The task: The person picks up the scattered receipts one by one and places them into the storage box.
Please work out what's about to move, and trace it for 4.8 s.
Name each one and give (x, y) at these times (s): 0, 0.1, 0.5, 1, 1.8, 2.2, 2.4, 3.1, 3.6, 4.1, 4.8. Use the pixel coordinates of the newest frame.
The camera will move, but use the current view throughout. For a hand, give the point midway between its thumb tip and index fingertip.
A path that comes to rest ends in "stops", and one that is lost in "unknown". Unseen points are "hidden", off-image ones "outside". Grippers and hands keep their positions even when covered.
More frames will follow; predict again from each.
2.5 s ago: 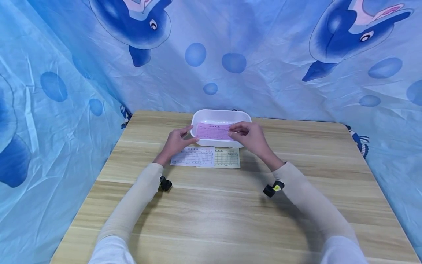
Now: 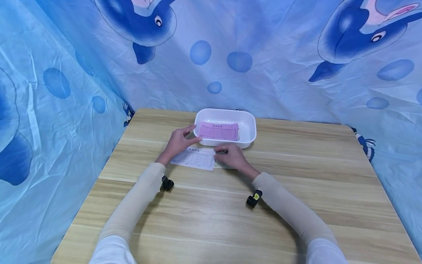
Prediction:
white paper receipt: (193, 158) (193, 159) (196, 159) (197, 163) (205, 165) (211, 164) (215, 164) (220, 148) (224, 134) (227, 119) (222, 121)
right hand: (210, 154) (210, 155) (213, 156) (213, 156) (219, 155) (226, 152) (229, 151) (238, 137) (243, 124) (245, 112) (237, 112)

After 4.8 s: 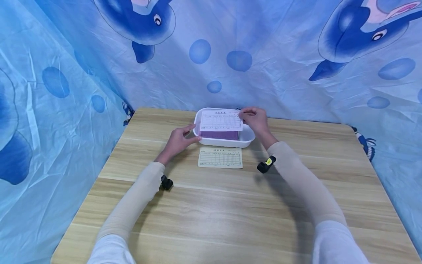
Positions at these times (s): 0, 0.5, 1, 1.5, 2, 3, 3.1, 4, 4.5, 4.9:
white paper receipt: (222, 120) (219, 127) (217, 130) stops
right hand: (237, 112) (231, 116) (230, 117) (239, 113) (243, 129) (240, 154) (240, 155) (234, 155) stops

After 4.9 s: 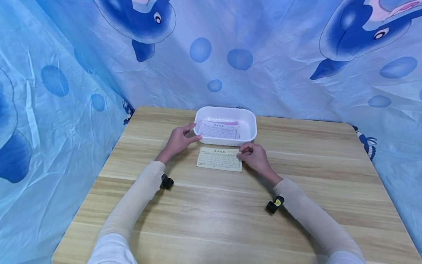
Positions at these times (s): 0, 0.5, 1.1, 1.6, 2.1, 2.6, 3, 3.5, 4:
yellow paper receipt: (220, 159) (220, 161) (221, 161) (223, 157) (225, 144) (228, 127) (228, 118) (225, 118) (220, 122)
right hand: (236, 154) (237, 152) (238, 154) (240, 149) (243, 135) (247, 119) (246, 112) (241, 110) (234, 115)

